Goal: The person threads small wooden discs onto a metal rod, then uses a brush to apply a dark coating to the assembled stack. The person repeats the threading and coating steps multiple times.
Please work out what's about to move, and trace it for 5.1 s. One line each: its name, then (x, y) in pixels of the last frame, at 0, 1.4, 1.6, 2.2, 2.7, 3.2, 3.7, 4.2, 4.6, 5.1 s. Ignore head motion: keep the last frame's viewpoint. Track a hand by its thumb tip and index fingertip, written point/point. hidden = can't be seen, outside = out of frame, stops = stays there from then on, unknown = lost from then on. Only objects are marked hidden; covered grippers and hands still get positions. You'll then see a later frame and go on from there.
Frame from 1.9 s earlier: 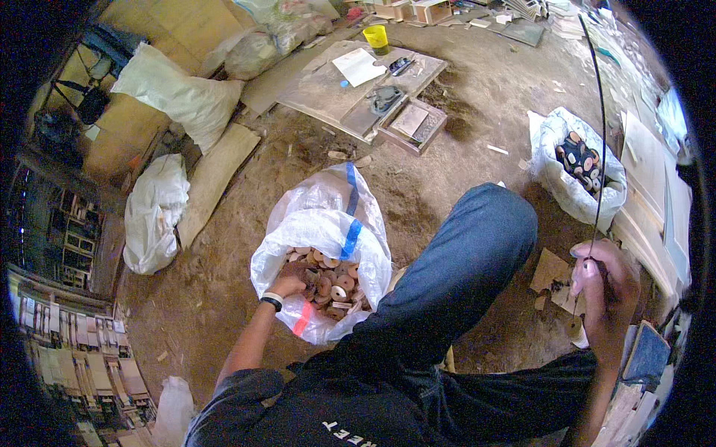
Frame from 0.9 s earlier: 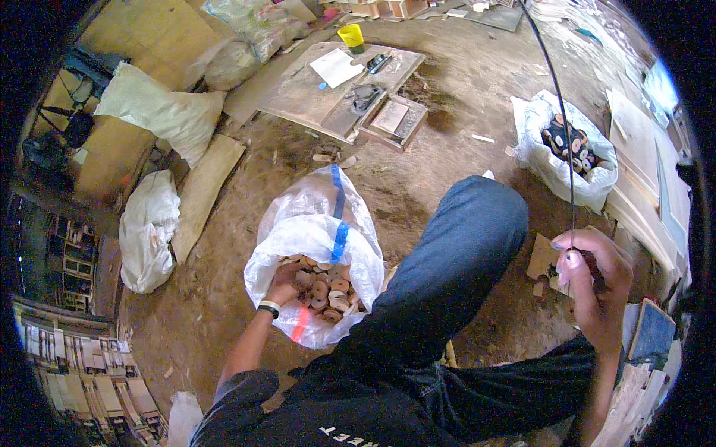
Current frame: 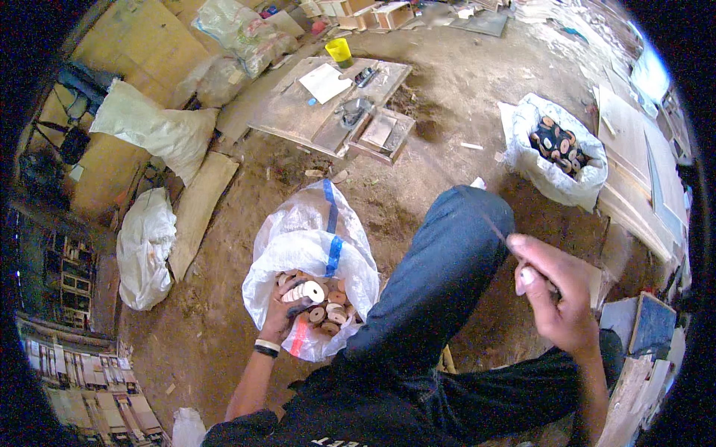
thin metal rod for wooden discs: (498, 232) (396, 243) (426, 212) (479, 192) (471, 173) (476, 163) (464, 170) (446, 187) (437, 197) (420, 231)
handful of wooden discs: (304, 294) (430, 263) (464, 247) hidden hidden hidden hidden hidden hidden hidden
left hand: (307, 299)/(302, 276) (265, 180)/(346, 130) (388, 186)/(405, 184) (364, 210)/(373, 204) (332, 294)/(327, 292) (322, 284)/(319, 284) (324, 284)/(320, 284) (318, 290)/(314, 291) (328, 292)/(321, 293) (299, 273)/(319, 270)
right hand: (528, 273)/(506, 242) (472, 297)/(464, 275) (494, 274)/(495, 255) (512, 269)/(500, 266) (518, 262)/(507, 263) (523, 259)/(513, 260) (523, 267)/(513, 265) (524, 272)/(515, 269) (518, 273)/(510, 271) (501, 281)/(482, 256)

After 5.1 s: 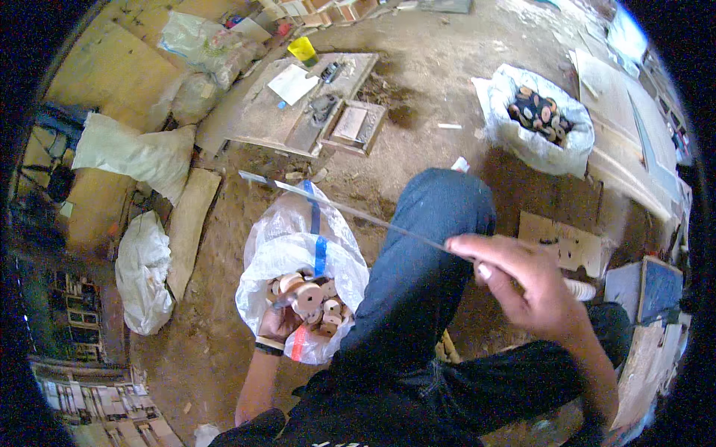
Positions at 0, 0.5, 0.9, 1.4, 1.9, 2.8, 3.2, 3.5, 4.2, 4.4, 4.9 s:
thin metal rod for wooden discs: (386, 226) (361, 219) (368, 242) (390, 227) (399, 225) (421, 225) (455, 204) (446, 205) (479, 120) (476, 119) (485, 123)
handful of wooden discs: (298, 292) (277, 188) (250, 205) (287, 189) (291, 186) (344, 186) (480, 219) hidden hidden hidden hidden
left hand: (286, 280)/(306, 273) (236, 201)/(275, 152) (212, 184)/(258, 146) (199, 187)/(269, 143) (205, 201)/(249, 161) (250, 170)/(299, 136) (472, 143)/(465, 92) (429, 128)/(449, 89) (312, 301)/(300, 279) (333, 325)/(320, 295) (289, 288)/(282, 283)
right hand: (481, 269)/(456, 244) (468, 282)/(428, 250) (463, 294)/(420, 265) (468, 293)/(434, 253) (470, 280)/(438, 245) (478, 273)/(455, 234) (545, 199)/(540, 175) (473, 245)/(462, 219) (520, 213)/(507, 204) (520, 214)/(507, 205) (524, 217)/(512, 207)

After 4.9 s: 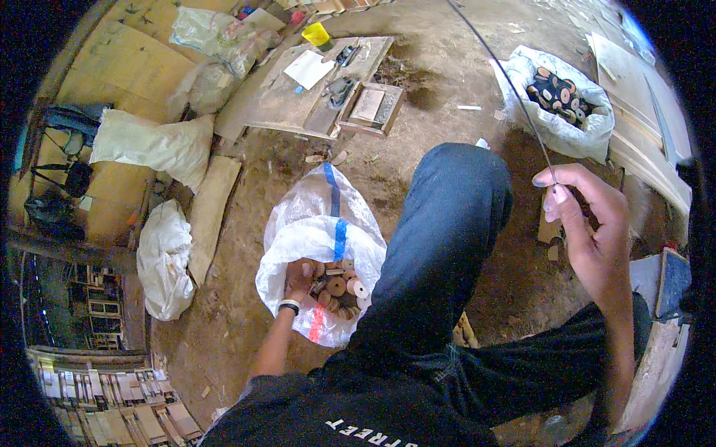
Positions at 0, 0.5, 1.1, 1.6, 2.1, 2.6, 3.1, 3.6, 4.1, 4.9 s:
thin metal rod for wooden discs: (515, 92) (485, 98) (465, 93) (448, 100) (446, 104) (436, 119) (432, 118) (423, 141) (422, 154) (395, 205)
handful of wooden discs: hidden hidden hidden hidden hidden hidden hidden (320, 279) (317, 261) (309, 180)
left hand: (313, 271)/(306, 265) (309, 278)/(305, 263) (320, 270)/(313, 262) (335, 283)/(328, 269) (339, 275)/(331, 261) (330, 270)/(319, 258) (337, 280)/(331, 266) (331, 288)/(325, 272) (352, 282)/(350, 267) (305, 213)/(303, 143)
right hand: (558, 189)/(545, 179) (546, 190)/(534, 186) (547, 197)/(534, 193) (545, 204)/(530, 197) (543, 205)/(529, 200) (543, 213)/(529, 202) (543, 216)/(529, 205) (533, 221)/(523, 216) (531, 229)/(520, 220) (508, 269)/(461, 233)

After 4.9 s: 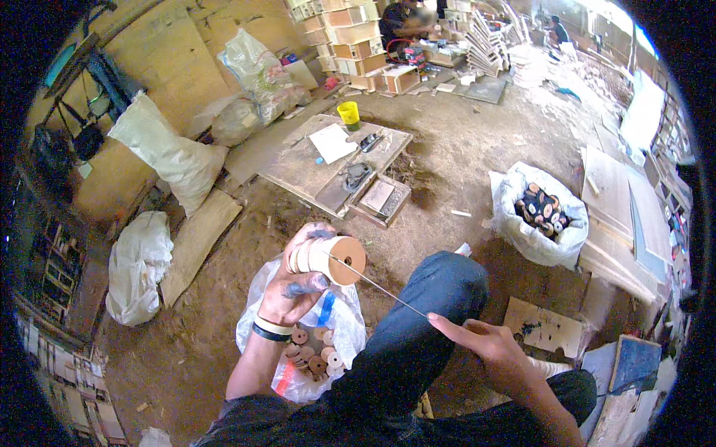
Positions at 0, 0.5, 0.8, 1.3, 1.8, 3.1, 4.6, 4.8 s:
thin metal rod for wooden discs: (386, 292) (379, 297) (402, 307) (411, 299) (474, 302) (537, 223) (503, 235) (500, 234)
handful of wooden discs: (328, 258) (294, 261) (341, 277) (374, 281) (461, 299) hidden hidden hidden
left hand: (322, 284)/(326, 225) (306, 297)/(305, 244) (346, 311)/(368, 265) (363, 320)/(382, 244) (440, 259)/(463, 254) (313, 355)/(308, 332) (318, 356)/(313, 336) (312, 353)/(309, 339)
right hand: (465, 352)/(433, 321) (461, 357)/(429, 324) (458, 360)/(427, 323) (465, 353)/(436, 318) (483, 319)/(492, 282) (520, 301)/(512, 302) (510, 315)/(504, 320) (509, 313)/(503, 318)

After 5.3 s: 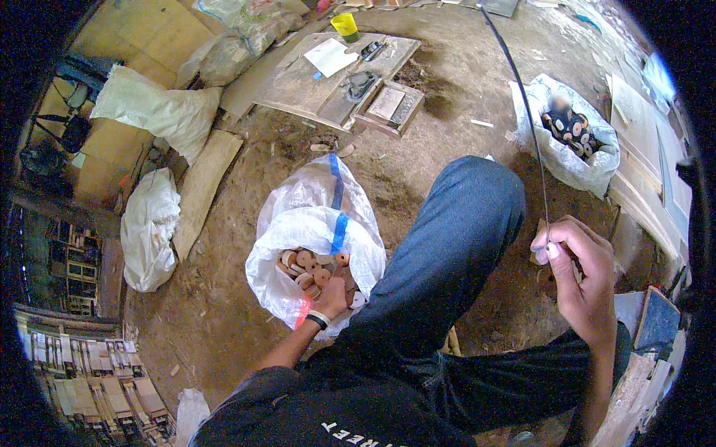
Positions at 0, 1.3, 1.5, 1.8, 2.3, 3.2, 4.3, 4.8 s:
thin metal rod for wooden discs: (534, 134) (406, 209) (407, 210) (408, 231) (440, 189) hidden (670, 228) (672, 224)
handful of wooden discs: hidden (293, 175) (289, 164) (299, 190) (483, 225) hidden hidden hidden
left hand: (352, 293)/(343, 283) (296, 220)/(338, 138) (301, 217)/(338, 127) (328, 255)/(373, 175) (328, 78)/(412, 42) unknown
right hand: (551, 238)/(548, 248) (493, 306)/(462, 255) (489, 315)/(464, 254) (489, 335)/(462, 266) (517, 262)/(524, 228) unknown

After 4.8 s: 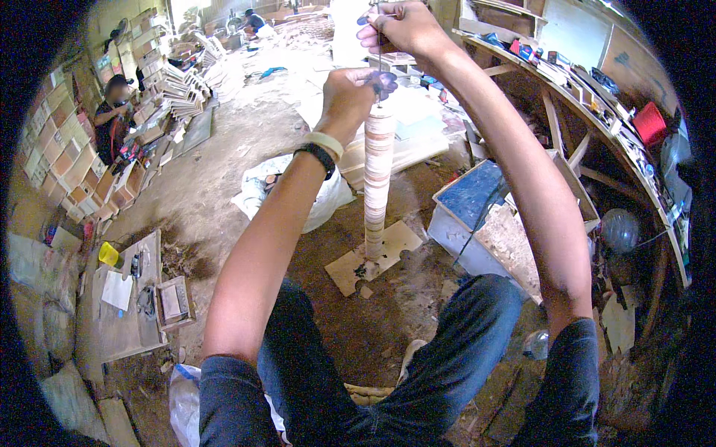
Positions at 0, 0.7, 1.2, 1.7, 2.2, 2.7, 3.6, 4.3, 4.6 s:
paintbrush with red-tipped handle: hidden hidden hidden hidden (496, 310) (457, 323) (477, 298) (486, 320) (482, 330)
left hand: (381, 77)/(391, 79) (373, 69)/(374, 79) (385, 56)/(386, 71) (379, 66)/(375, 82) (360, 51)/(360, 68) (358, 45)/(356, 62) (357, 49)/(353, 62) (366, 46)/(366, 62) (385, 47)/(380, 69)
right hand: (373, 20)/(362, 27) (375, 14)/(363, 22) (380, 17)/(370, 23) (382, 23)/(371, 23) (495, 251)/(489, 245) (466, 327)/(455, 315) (470, 298)/(477, 292) (483, 323)/(490, 323) (482, 333)/(487, 334)

